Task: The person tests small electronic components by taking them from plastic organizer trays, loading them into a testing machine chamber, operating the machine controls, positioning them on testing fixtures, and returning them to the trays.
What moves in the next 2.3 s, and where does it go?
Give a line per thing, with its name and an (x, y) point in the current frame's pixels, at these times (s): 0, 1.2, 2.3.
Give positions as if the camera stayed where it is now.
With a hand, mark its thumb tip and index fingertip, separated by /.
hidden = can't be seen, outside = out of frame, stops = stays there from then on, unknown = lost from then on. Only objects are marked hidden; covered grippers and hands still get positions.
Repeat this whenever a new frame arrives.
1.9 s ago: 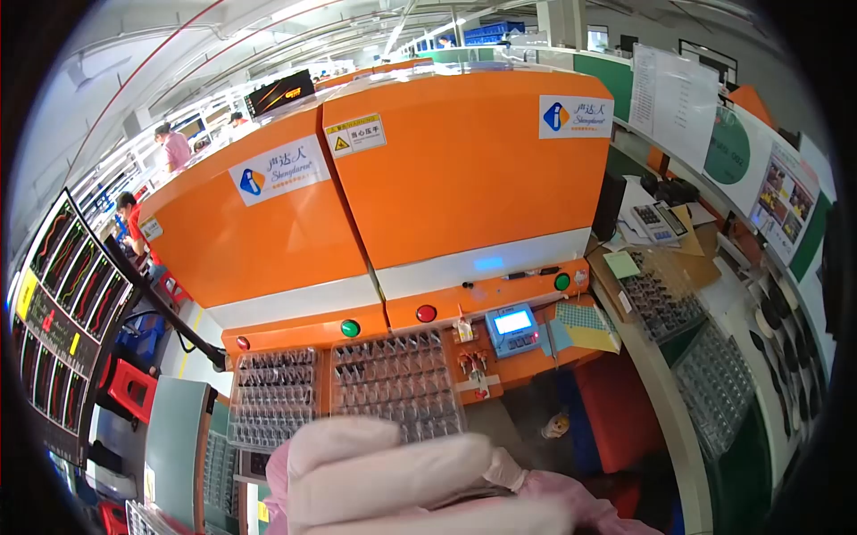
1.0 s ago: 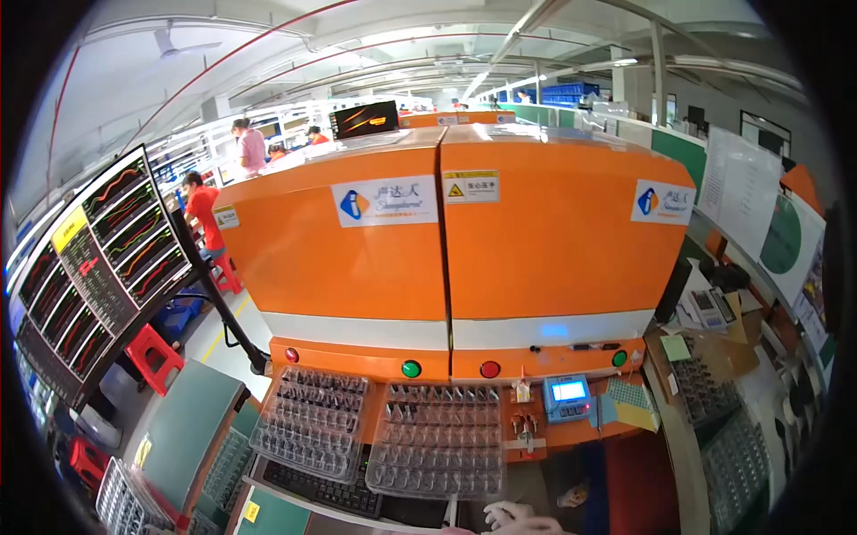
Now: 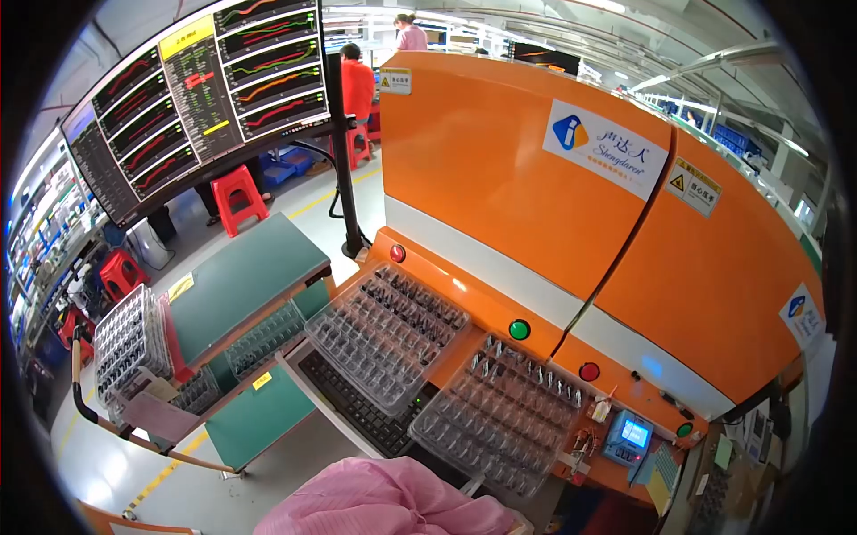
left hand: (588, 521)/(596, 511) (554, 522)/(561, 515) outside
right hand: (496, 512)/(500, 503) (514, 487)/(517, 477) outside

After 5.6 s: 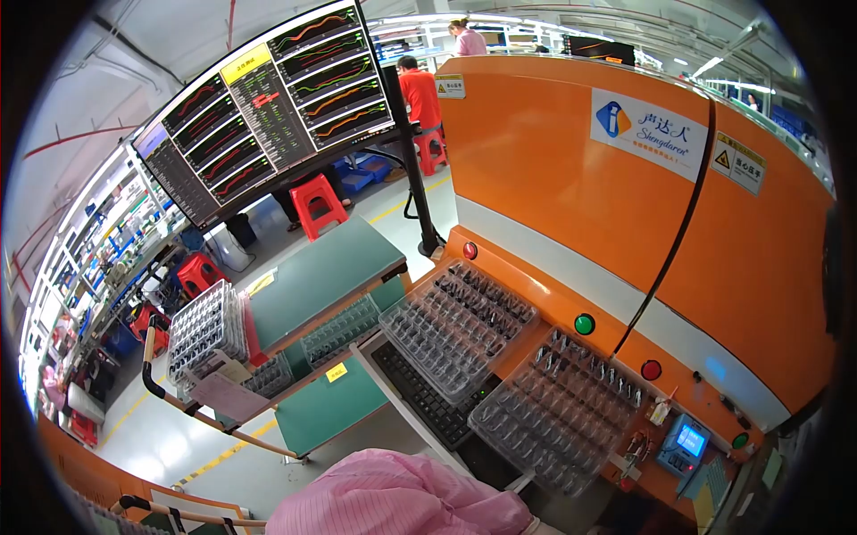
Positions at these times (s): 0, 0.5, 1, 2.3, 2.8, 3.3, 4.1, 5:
black earbud: hidden hidden hidden hidden hidden hidden (605, 313) (694, 291)

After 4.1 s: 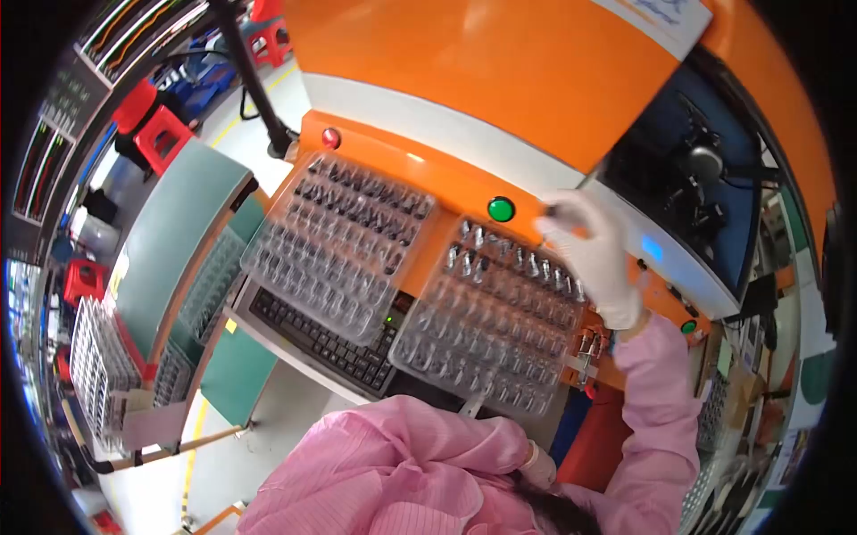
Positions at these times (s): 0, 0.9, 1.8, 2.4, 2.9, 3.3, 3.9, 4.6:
black earbud: (550, 211) (655, 182) (713, 188) (736, 191) (725, 201) (722, 204) stops
left hand: (543, 489)/(535, 489) (543, 485)/(536, 485) (566, 488)/(567, 489) (545, 491)/(548, 491) (536, 489)/(539, 492) (548, 483)/(545, 486) stops
right hand: (546, 220)/(545, 201) (657, 195)/(655, 185) (699, 166)/(700, 176) (736, 192)/(738, 189) (726, 205)/(724, 207) (720, 204)/(730, 203) (717, 197)/(721, 209) (722, 199)/(724, 213)

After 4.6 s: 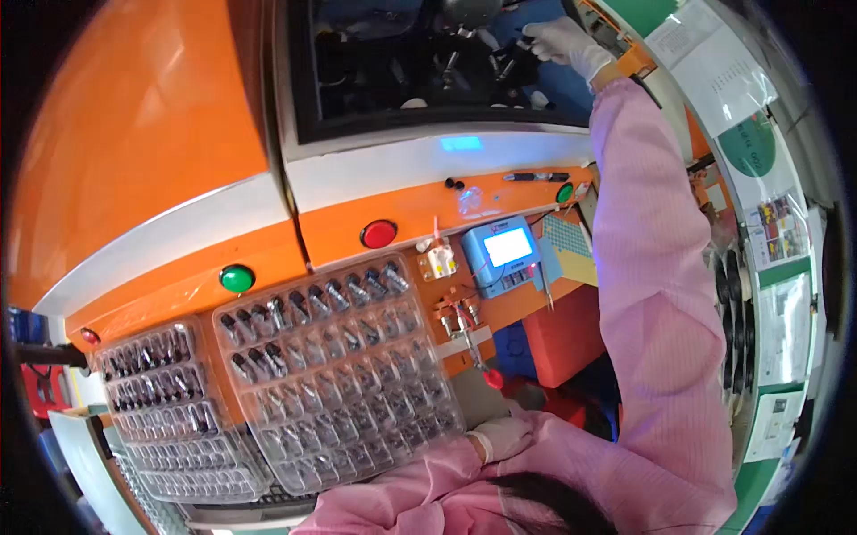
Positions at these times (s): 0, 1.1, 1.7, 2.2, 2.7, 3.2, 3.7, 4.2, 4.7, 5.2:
black earbud: (277, 358) (272, 359) (485, 366) (479, 489) (488, 507) (479, 494) (478, 500) (478, 503) (494, 501) (498, 444)
left hand: (532, 438)/(526, 439) (527, 440)/(526, 437) (551, 464)/(552, 459) (467, 496)/(472, 478) (485, 518)/(485, 518) (472, 510)/(473, 516) (469, 508)/(468, 517) (470, 508)/(467, 517) (483, 505)/(470, 513) (474, 451)/(474, 439)
right hand: (522, 29)/(534, 43) (274, 359)/(265, 359) (502, 367)/(495, 359) (490, 496)/(498, 486) (530, 504)/(536, 497) (534, 517)/(540, 504) (507, 500)/(519, 500) (508, 499)/(519, 498) (532, 497)/(508, 497) (507, 448)/(487, 435)

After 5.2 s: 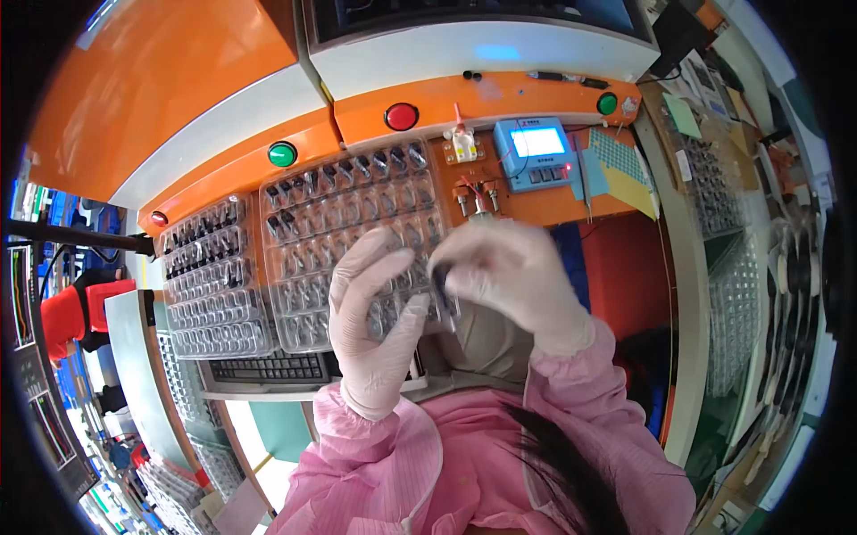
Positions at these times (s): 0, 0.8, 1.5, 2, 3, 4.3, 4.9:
black earbud: (443, 290) (469, 187) hidden hidden hidden (505, 101) outside
red-handled toggle clamp lever: (496, 259) (497, 258) hidden hidden (489, 213) (497, 262) (497, 262)
left hand: (425, 302)/(414, 272) (384, 298)/(388, 273) (379, 348)/(384, 329) (400, 345)/(405, 326) (399, 281)/(413, 257) (436, 212)/(440, 189) (302, 264)/(306, 249)
right hand: (445, 291)/(432, 274) (496, 263)/(494, 245) (476, 209)/(484, 214) (494, 248)/(509, 254) (488, 199)/(500, 207) (508, 123)/(509, 93) outside

